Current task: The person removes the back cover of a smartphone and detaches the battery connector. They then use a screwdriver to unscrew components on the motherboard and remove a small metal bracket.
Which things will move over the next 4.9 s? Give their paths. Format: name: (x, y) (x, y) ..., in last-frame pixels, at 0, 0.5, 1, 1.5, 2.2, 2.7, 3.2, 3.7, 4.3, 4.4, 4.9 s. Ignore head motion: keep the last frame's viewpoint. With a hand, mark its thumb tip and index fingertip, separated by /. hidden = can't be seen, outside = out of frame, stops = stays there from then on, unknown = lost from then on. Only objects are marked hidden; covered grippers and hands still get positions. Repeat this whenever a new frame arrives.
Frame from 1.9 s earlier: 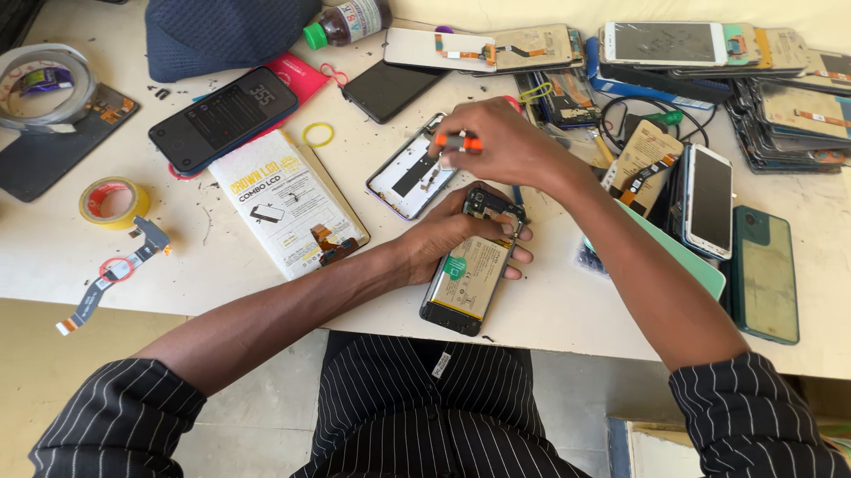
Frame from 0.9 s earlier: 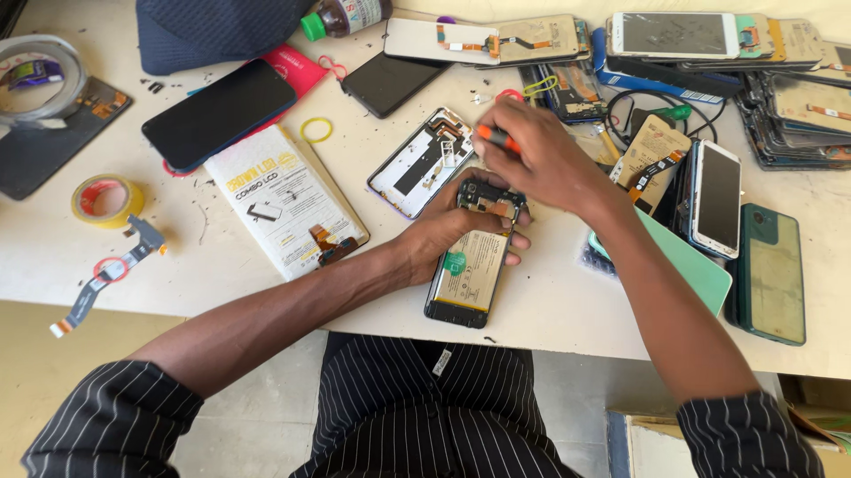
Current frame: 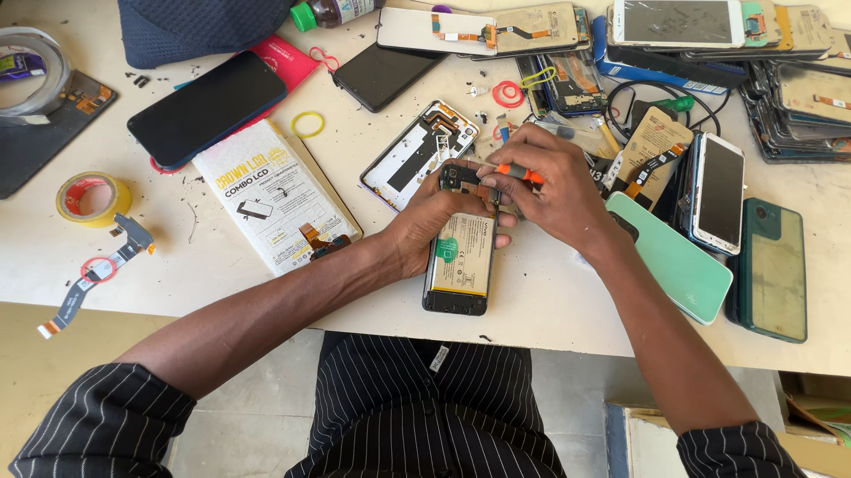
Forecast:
orange-handled screwdriver: (513, 171) (515, 172) (502, 150) (529, 150) (531, 162) stops
left hand: (491, 208)/(488, 174) (488, 204)/(493, 173) (490, 188)/(497, 163) (488, 187)/(498, 169) (491, 185)/(496, 170) (490, 191)/(493, 173) (486, 195)/(489, 174) stops
right hand: (494, 181)/(487, 170) (497, 182)/(489, 166) (498, 164)/(499, 125) (526, 153)/(522, 142) (537, 165)/(528, 154) (524, 167)/(514, 153) (524, 159)/(512, 123) (516, 153)/(519, 103) (512, 156)/(516, 102) (512, 159)/(513, 106) (532, 161)/(518, 133)

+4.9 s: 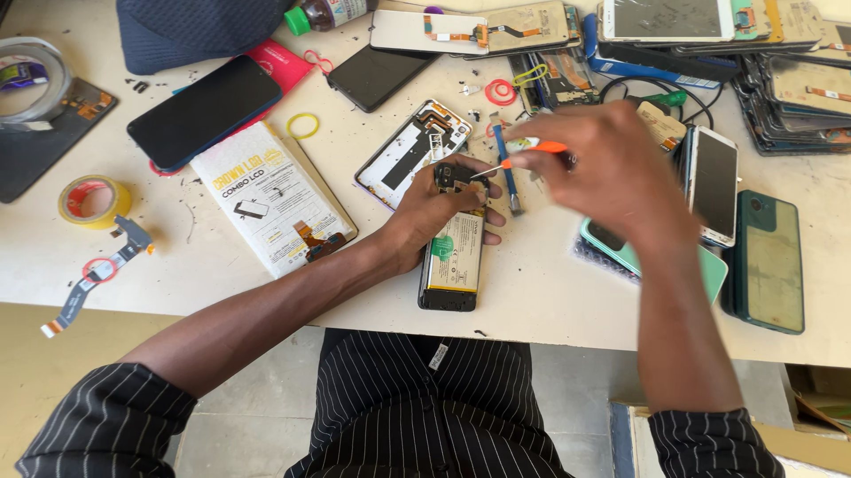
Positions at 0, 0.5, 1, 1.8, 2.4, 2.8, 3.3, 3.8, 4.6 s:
orange-handled screwdriver: (519, 159) (453, 123) (432, 131) (496, 140) (517, 159) (515, 162) (520, 163) (523, 159) (527, 148)
left hand: (484, 196)/(489, 174) (491, 209)/(502, 198) (488, 211)/(498, 201) (483, 197)/(485, 162) (471, 180)/(469, 148) (473, 181)/(469, 144) (470, 181)/(471, 147) (473, 183)/(476, 149) (467, 185)/(465, 155)
right hand: (527, 157)/(511, 129) (466, 143)/(457, 128) (427, 155)/(429, 145) (478, 144)/(487, 138) (487, 160)/(491, 154) (483, 164)/(486, 154) (487, 169)/(487, 150) (488, 167)/(488, 155) (525, 150)/(523, 137)

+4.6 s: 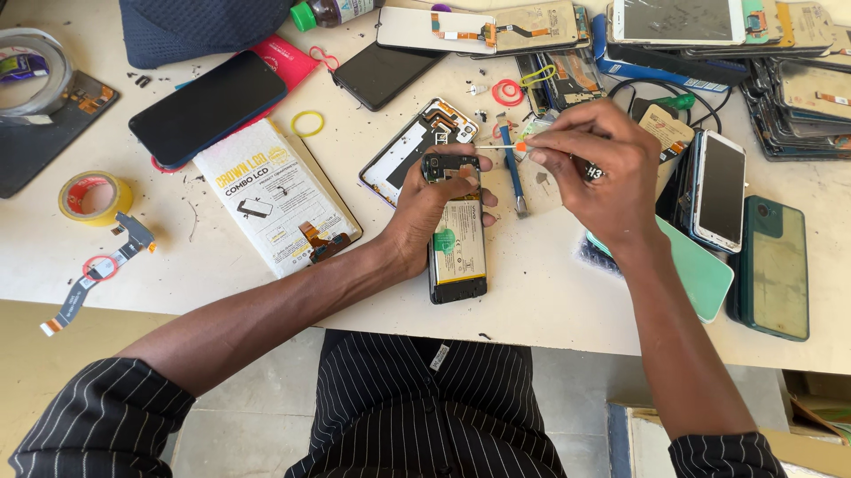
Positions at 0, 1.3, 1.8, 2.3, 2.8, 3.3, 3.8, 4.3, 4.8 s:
opened smartphone with exposed battery: (455, 230) (455, 229) (456, 231) (455, 231) (453, 232) (453, 232) (469, 256) stops
orange-handled screwdriver: (535, 147) (527, 153) (532, 156) (532, 157) (529, 156) (530, 157) (517, 121) (427, 129) (410, 135)
left hand: (473, 184)/(471, 154) (475, 186)/(469, 159) (478, 189)/(472, 160) (479, 191)/(473, 163) (477, 191)/(470, 162) (476, 193)/(474, 162) (503, 222)/(520, 197) (504, 224)/(513, 198) (507, 229)/(512, 189)
right hand: (533, 150)/(531, 136) (529, 158)/(526, 113) (526, 152)/(522, 104) (523, 146)/(533, 97) (522, 165)/(530, 103) (527, 151)/(537, 104) (527, 127)/(512, 111) (418, 149)/(424, 132) (415, 150)/(422, 129)

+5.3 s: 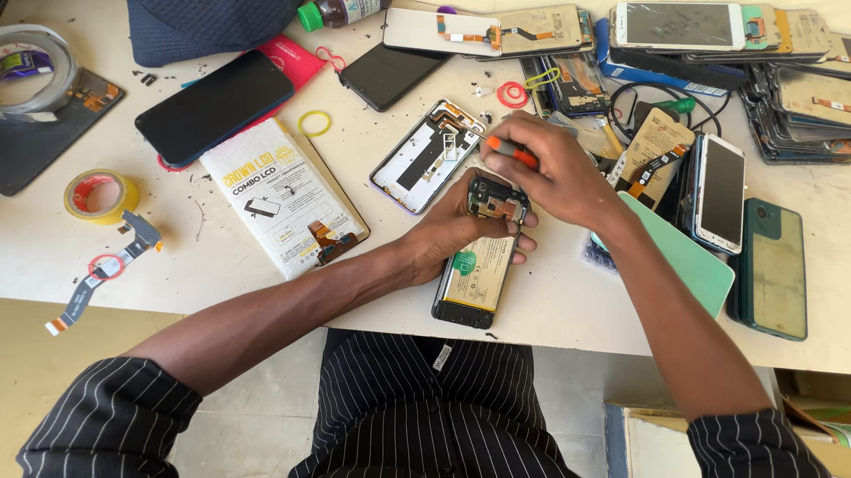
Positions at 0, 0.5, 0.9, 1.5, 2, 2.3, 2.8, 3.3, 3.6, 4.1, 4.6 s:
orange-handled screwdriver: (503, 146) (519, 169) (520, 172) (518, 155) (537, 164) (537, 164) (535, 166) (522, 157) (523, 158) (525, 164) (540, 142)
left hand: (513, 228)/(510, 186) (513, 222)/(504, 190) (511, 222)/(503, 187) (513, 212)/(508, 184) (508, 209)/(498, 189) (506, 210)/(496, 190) (498, 197)/(496, 180) (487, 194)/(484, 175) (488, 197)/(484, 176) (490, 201)/(486, 181) (498, 199)/(496, 177)
right hand: (484, 163)/(495, 157) (495, 187)/(495, 177) (495, 187)/(495, 171) (508, 175)/(501, 148) (550, 160)/(538, 159) (549, 162)/(538, 158) (536, 170)/(526, 158) (523, 163)/(519, 123) (522, 166)/(518, 115) (530, 153)/(525, 111) (542, 149)/(537, 122)

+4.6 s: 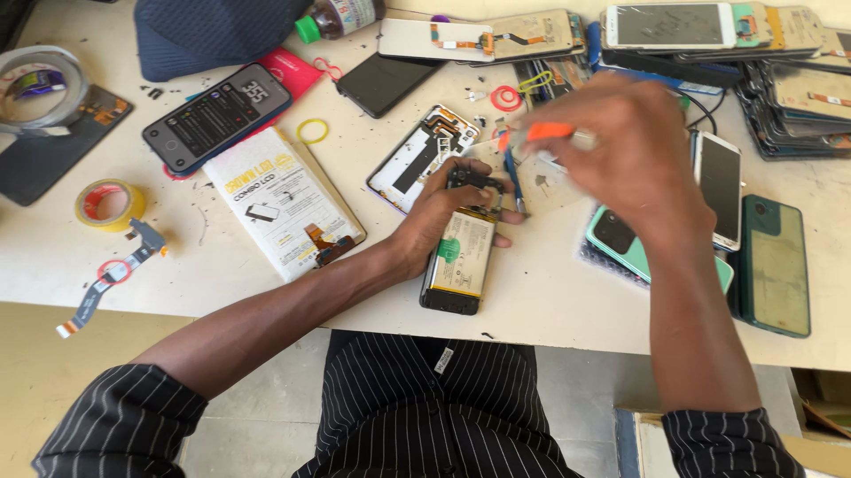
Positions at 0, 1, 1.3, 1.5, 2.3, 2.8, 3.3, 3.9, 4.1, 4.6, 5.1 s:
orange-handled screwdriver: (524, 135) (411, 125) (403, 129) (399, 132) (509, 148) (511, 150) (515, 138) (523, 140) (522, 147) (518, 151) (516, 143)
left hand: (488, 194)/(486, 173) (497, 211)/(497, 181) (499, 209)/(491, 174) (498, 208)/(496, 177) (504, 203)/(506, 193) (504, 203)/(508, 190) (505, 201)/(499, 166) (487, 204)/(476, 169) (490, 205)/(480, 170) (490, 203)/(480, 171) (491, 202)/(489, 167)
right hand: (526, 143)/(520, 115) (407, 156)/(411, 147) (410, 153)/(419, 141) (406, 161)/(414, 147) (479, 176)/(480, 164) (477, 178)/(481, 165) (486, 164)/(476, 141) (525, 143)/(520, 132) (530, 146)/(519, 142) (524, 158)/(512, 146) (510, 143)/(513, 105)

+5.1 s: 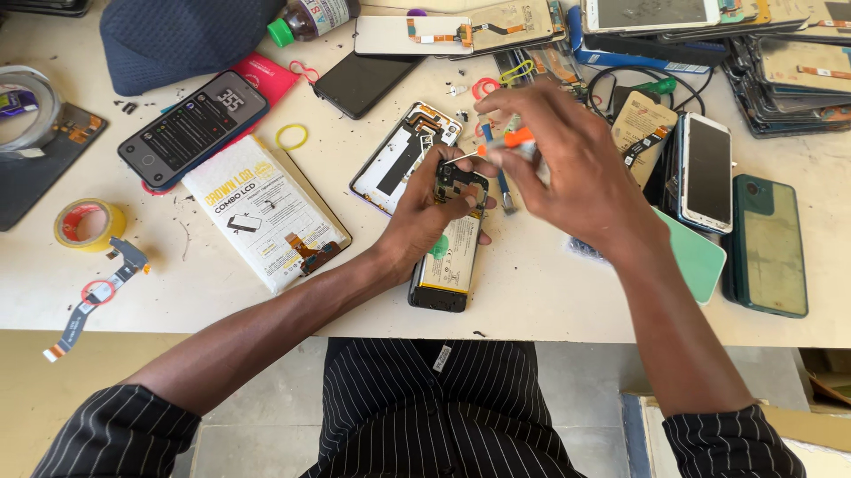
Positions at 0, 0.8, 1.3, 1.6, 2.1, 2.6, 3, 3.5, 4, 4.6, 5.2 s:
opened smartphone with exposed battery: (449, 239) (449, 240) (449, 243) (449, 242) (461, 243) (461, 257) (458, 253) stops
orange-handled screwdriver: (495, 145) (492, 150) (490, 149) (495, 150) (537, 91) (452, 116) (388, 135) (375, 127) (448, 131) (481, 163) (486, 164)
left hand: (476, 204)/(472, 168) (475, 204)/(471, 168) (475, 209)/(470, 170) (475, 207)/(474, 164) (491, 211)/(510, 155) (494, 228)/(517, 201) (490, 219)/(504, 206) (484, 217)/(490, 193) (481, 218)/(490, 179) (484, 215)/(482, 160) (481, 214)/(476, 159)
right hand: (489, 145)/(488, 107) (485, 141)/(480, 89) (483, 141)/(486, 86) (492, 146)/(485, 123) (532, 104)/(522, 74) (436, 139)/(423, 119) (383, 162)/(387, 150) (379, 162)/(388, 146) (432, 147)/(439, 138) (458, 188)/(456, 174) (455, 189)/(452, 169)

